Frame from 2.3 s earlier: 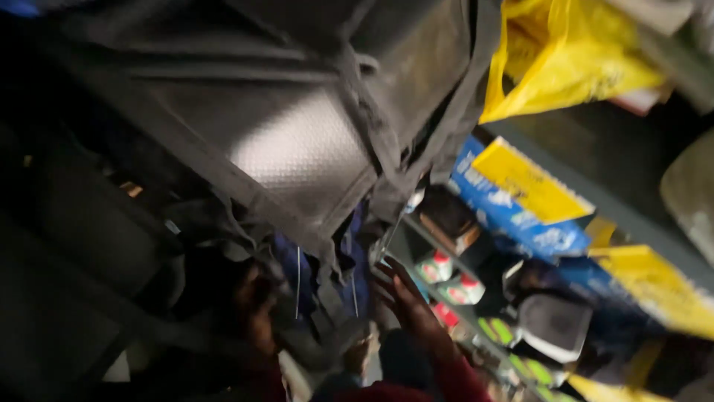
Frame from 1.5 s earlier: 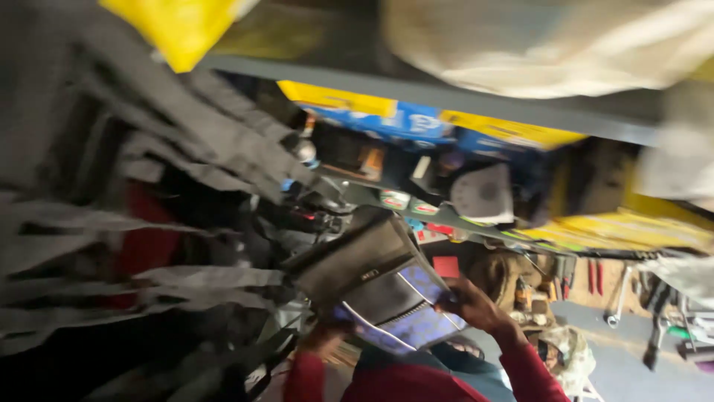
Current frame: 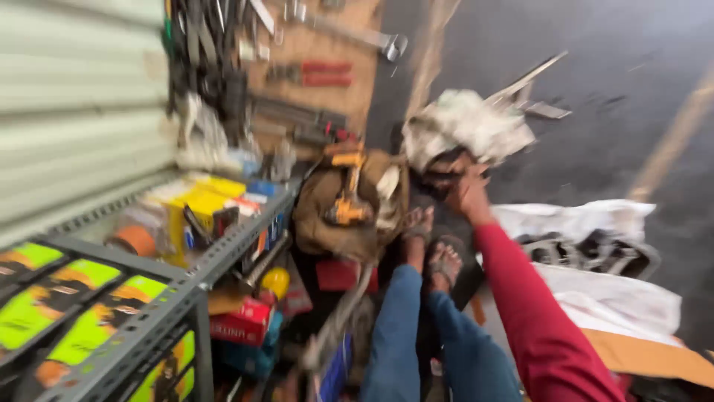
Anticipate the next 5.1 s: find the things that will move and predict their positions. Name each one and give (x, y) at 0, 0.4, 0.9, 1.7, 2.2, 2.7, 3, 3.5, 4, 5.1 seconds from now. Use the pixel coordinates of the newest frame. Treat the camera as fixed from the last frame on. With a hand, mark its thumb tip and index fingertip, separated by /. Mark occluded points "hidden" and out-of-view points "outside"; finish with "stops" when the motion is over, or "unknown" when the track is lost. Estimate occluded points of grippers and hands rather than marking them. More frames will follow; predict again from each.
black bag with blue patterned panel: (332, 352) (304, 299) outside hidden hidden hidden hidden hidden hidden hidden
dirty brown rag: (448, 173) (469, 229) hidden hidden hidden hidden hidden hidden hidden hidden
left hand: (302, 391)/(287, 385) (293, 332)/(285, 300) outside unknown
right hand: (452, 190)/(455, 171) (498, 235)/(494, 230) unknown

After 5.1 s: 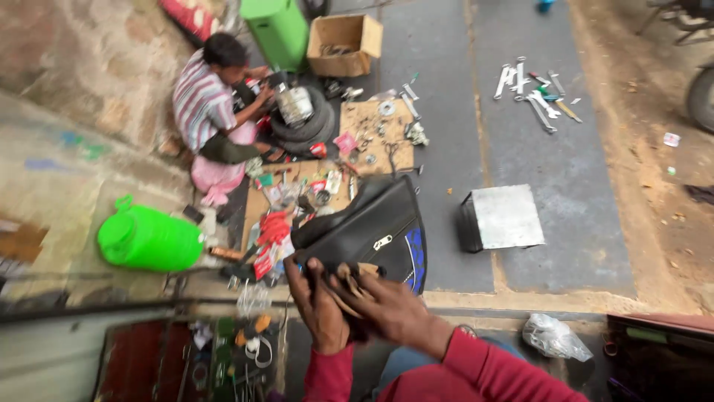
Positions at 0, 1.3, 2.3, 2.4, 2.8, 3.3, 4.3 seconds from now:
black bag with blue patterned panel: (368, 240) (506, 208) (432, 158) (415, 176) (333, 335) outside outside
dirty brown rag: (357, 285) (551, 218) (486, 199) (459, 216) (401, 317) outside outside
left hand: (313, 261)/(313, 255) (435, 184)/(432, 173) (418, 167)/(434, 163) (400, 181)/(410, 175) (343, 338)/(349, 330) outside outside
right hand: (366, 313)/(347, 278) (560, 233)/(554, 209) (487, 186)/(489, 184) (460, 205)/(463, 202) (401, 363)/(383, 355) outside outside

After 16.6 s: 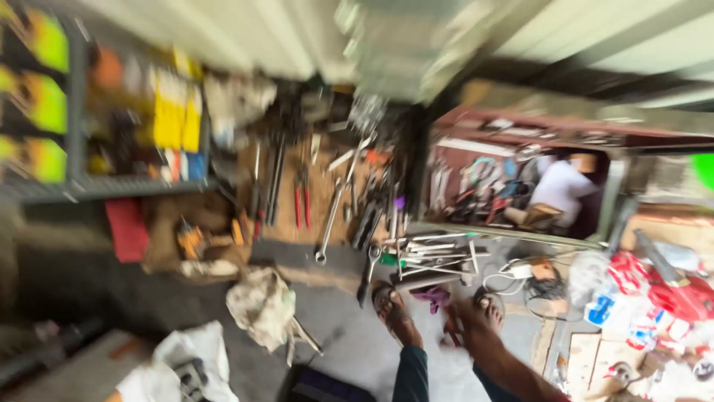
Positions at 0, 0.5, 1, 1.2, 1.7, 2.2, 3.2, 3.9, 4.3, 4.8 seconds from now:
dirty brown rag: (455, 326) outside outside hidden hidden outside outside outside outside outside

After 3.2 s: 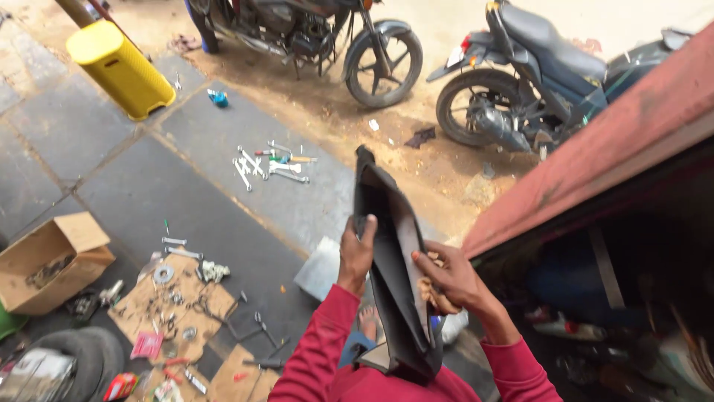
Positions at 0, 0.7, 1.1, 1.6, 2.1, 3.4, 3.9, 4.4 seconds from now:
black bag with blue patterned panel: (396, 268) (320, 119) (286, 57) (208, 58) (79, 59) outside outside outside
dirty brown rag: (437, 290) (323, 84) outside (204, 16) (71, 46) outside outside outside
left hand: (371, 219)/(373, 218) (313, 124)/(310, 108) (280, 72)/(254, 52) (190, 78)/(173, 52) (48, 75)/(40, 60) outside unknown
right hand: (416, 253)/(422, 262) (321, 79)/(322, 73) outside (210, 20)/(198, 26) (85, 44)/(52, 47) outside outside outside

